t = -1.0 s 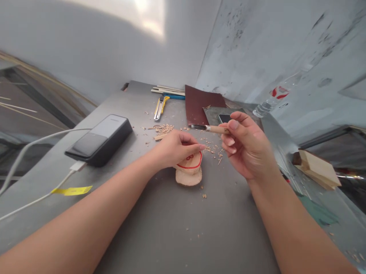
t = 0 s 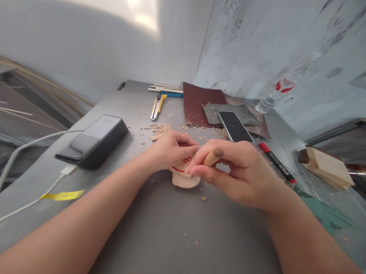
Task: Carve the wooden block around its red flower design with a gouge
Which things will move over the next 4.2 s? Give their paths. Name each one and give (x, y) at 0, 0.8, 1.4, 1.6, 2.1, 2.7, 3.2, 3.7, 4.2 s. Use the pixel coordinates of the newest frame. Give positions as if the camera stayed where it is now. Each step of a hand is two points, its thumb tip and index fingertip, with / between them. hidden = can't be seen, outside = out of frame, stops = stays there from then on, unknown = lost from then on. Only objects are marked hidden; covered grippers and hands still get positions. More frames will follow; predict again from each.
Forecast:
wooden-handled gouge: (206, 161) (231, 151) (241, 156) (235, 156) (222, 156) (215, 156) (211, 164) (211, 167) (217, 160)
left hand: (199, 155)/(197, 157) (204, 152)/(195, 156) (204, 152)/(196, 155) (205, 152)/(196, 155) (205, 150)/(196, 155) (204, 152)/(195, 156) (206, 149)/(196, 154) stops
right hand: (194, 170)/(204, 178) (217, 147)/(221, 166) (218, 159)/(227, 177) unknown

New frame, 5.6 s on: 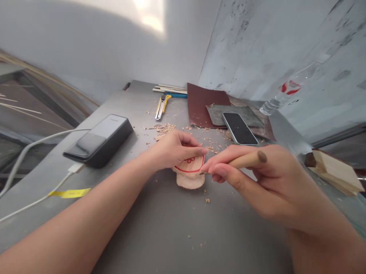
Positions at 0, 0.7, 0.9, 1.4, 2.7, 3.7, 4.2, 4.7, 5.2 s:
wooden-handled gouge: (233, 164) (229, 164) (227, 158) (222, 165) (215, 140) (221, 155) (232, 143) (211, 155) (240, 154)
left hand: (209, 152)/(201, 155) (208, 152)/(202, 155) (208, 153)/(202, 156) (209, 152)/(202, 155) (197, 154)/(193, 158) (201, 153)/(192, 157) (202, 151)/(196, 156) (199, 154)/(195, 156) (202, 150)/(195, 156)
right hand: (219, 167)/(224, 184) (212, 167)/(217, 181) (211, 163)/(216, 178) (207, 173)/(212, 183) (210, 109)/(227, 148) (205, 138)/(221, 167) (222, 116)/(231, 152) (198, 141)/(212, 170) (223, 130)/(234, 170)

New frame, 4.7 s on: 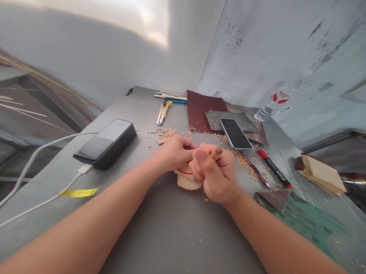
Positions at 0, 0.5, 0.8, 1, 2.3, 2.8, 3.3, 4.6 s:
wooden-handled gouge: (209, 158) (233, 157) (210, 158) (228, 156) (210, 152) (210, 152) (224, 147) (212, 148)
right hand: (199, 146)/(210, 171) (219, 138)/(228, 170) (197, 147)/(210, 172) (210, 137)/(222, 170) (196, 135)/(210, 167) (198, 135)/(213, 168) (202, 131)/(217, 165) (200, 129)/(211, 160)

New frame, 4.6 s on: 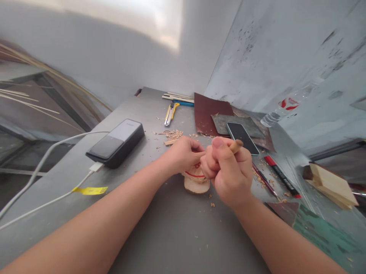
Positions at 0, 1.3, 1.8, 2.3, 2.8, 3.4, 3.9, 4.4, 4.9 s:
wooden block with red flower design: (195, 172) (189, 157) (188, 160) (192, 149) (201, 147) (199, 151) (196, 147) (194, 156) (195, 158)
wooden-handled gouge: (226, 154) (225, 150) (216, 163) (219, 157) (228, 151) (220, 154) (217, 155) (246, 144) (236, 159)
left hand: (206, 158)/(202, 163) (208, 124)/(197, 138) (208, 123)/(199, 141) (200, 115)/(200, 141) (215, 122)/(207, 146) (214, 119)/(204, 143) (206, 124)/(193, 142) (214, 138)/(201, 145) (214, 141)/(205, 146)
right hand: (216, 135)/(224, 166) (205, 152)/(220, 163) (199, 175)/(212, 179) (204, 156)/(210, 166) (213, 148)/(215, 161) (202, 158)/(209, 166) (200, 157)/(216, 167) (232, 131)/(227, 150) (227, 162)/(233, 162)

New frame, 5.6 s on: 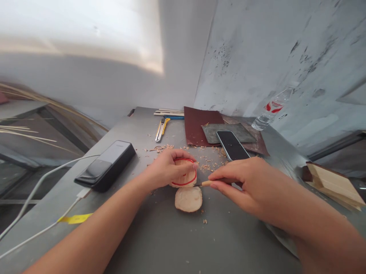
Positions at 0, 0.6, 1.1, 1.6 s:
right hand: (212, 185)/(212, 191) (211, 185)/(206, 189) (212, 184)/(206, 188) (209, 182)/(216, 198)

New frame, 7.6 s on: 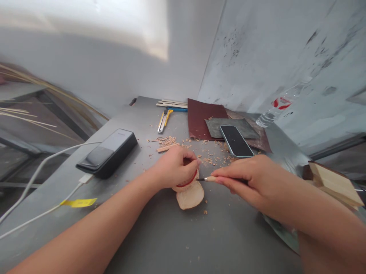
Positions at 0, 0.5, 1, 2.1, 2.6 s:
right hand: (216, 179)/(222, 193) (216, 181)/(228, 201) (215, 175)/(220, 188) (210, 177)/(213, 187) (208, 179)/(215, 189)

